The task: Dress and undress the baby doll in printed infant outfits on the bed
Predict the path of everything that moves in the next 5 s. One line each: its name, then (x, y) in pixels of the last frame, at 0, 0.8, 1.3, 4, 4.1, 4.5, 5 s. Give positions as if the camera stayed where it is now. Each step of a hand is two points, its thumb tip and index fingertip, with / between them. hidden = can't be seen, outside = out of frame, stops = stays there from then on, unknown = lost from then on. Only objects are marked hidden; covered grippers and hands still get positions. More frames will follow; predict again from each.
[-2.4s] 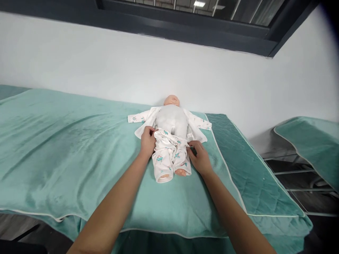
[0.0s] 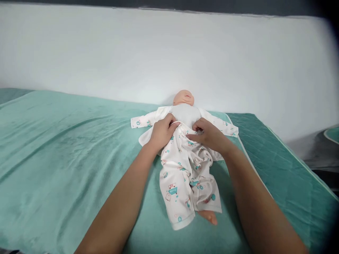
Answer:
left hand: (178, 123)/(176, 126) (169, 118)/(165, 122) (168, 135)/(167, 131) unknown
right hand: (187, 135)/(197, 134) (197, 116)/(204, 125) (202, 126)/(205, 133) (198, 135)/(196, 130) (198, 135)/(196, 130) (197, 132)/(193, 126) (201, 130)/(199, 130)

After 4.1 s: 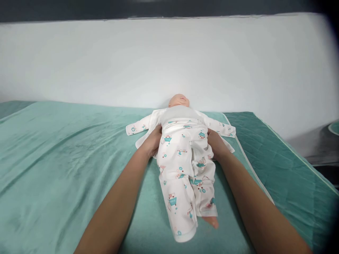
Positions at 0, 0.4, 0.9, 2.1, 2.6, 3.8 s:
white printed baby pants: (186, 171) (186, 171) (186, 170) (185, 177) (184, 170) (184, 163)
left hand: (175, 130)/(174, 123) (173, 128)/(175, 127) (170, 123)/(175, 127) (179, 131)/(178, 128) (174, 119)/(170, 121) (164, 123)/(163, 124)
right hand: (194, 137)/(193, 132) (192, 136)/(189, 129) (196, 133)/(195, 133) (192, 132)/(194, 127) (185, 120)/(191, 124) (197, 129)/(199, 125)

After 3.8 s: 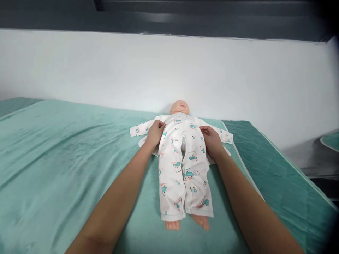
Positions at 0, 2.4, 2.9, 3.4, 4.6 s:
right hand: (197, 132)/(199, 130) (190, 132)/(188, 130) (192, 133)/(188, 130) (194, 131)/(190, 128) (189, 120)/(188, 121)

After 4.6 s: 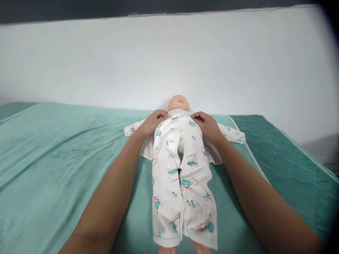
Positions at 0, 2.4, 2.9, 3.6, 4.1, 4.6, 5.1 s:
white printed baby pants: (182, 175) (184, 166) (186, 166) (183, 171) (181, 177) (184, 187) (182, 187)
left hand: (171, 118)/(168, 119) (168, 118)/(173, 115) (168, 117)/(172, 115) (153, 188)/(154, 174) (159, 233)/(158, 232) outside/(176, 249) (197, 244)/(198, 238)

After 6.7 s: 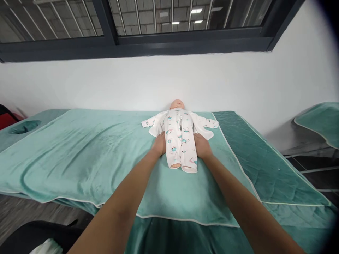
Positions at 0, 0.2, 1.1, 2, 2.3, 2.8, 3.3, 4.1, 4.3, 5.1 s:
white printed baby pants: (180, 141) (180, 141) (178, 148) stops
left hand: (174, 142)/(172, 133) (171, 140)/(171, 136) (154, 138)/(154, 137) (151, 135)/(151, 138) (174, 123)/(172, 128) (172, 112)/(175, 113) (171, 109)/(170, 109) (171, 109)/(170, 112) (171, 109)/(171, 112) (175, 107)/(176, 109)
right hand: (190, 141)/(190, 142) (190, 141)/(190, 142) (207, 141)/(203, 140) (184, 121)/(183, 126) (180, 106)/(181, 110) (180, 110)/(180, 113) (177, 106)/(177, 108) (179, 108)/(178, 108) (178, 109)/(177, 108) (177, 111)/(177, 109)

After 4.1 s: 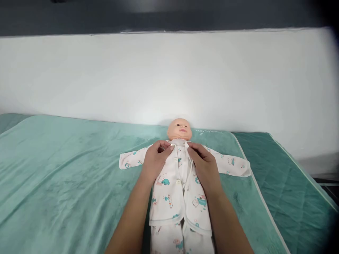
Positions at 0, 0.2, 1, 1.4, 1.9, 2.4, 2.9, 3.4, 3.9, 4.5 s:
left hand: (173, 147)/(171, 148) (173, 146)/(173, 149) (181, 143)/(183, 148) (181, 144)/(183, 148) (181, 149)/(181, 146) (179, 148)/(180, 143) (180, 149)/(184, 145) (178, 150)/(184, 147) (179, 150)/(184, 146) (177, 172)/(182, 163)
right hand: (189, 149)/(186, 145) (187, 150)/(185, 146) (184, 152)/(184, 146) (183, 155)/(183, 147) (182, 156)/(182, 150) (182, 156)/(180, 145) (187, 153)/(184, 150) (189, 155)/(184, 153) (188, 156)/(181, 152) (185, 183)/(183, 165)

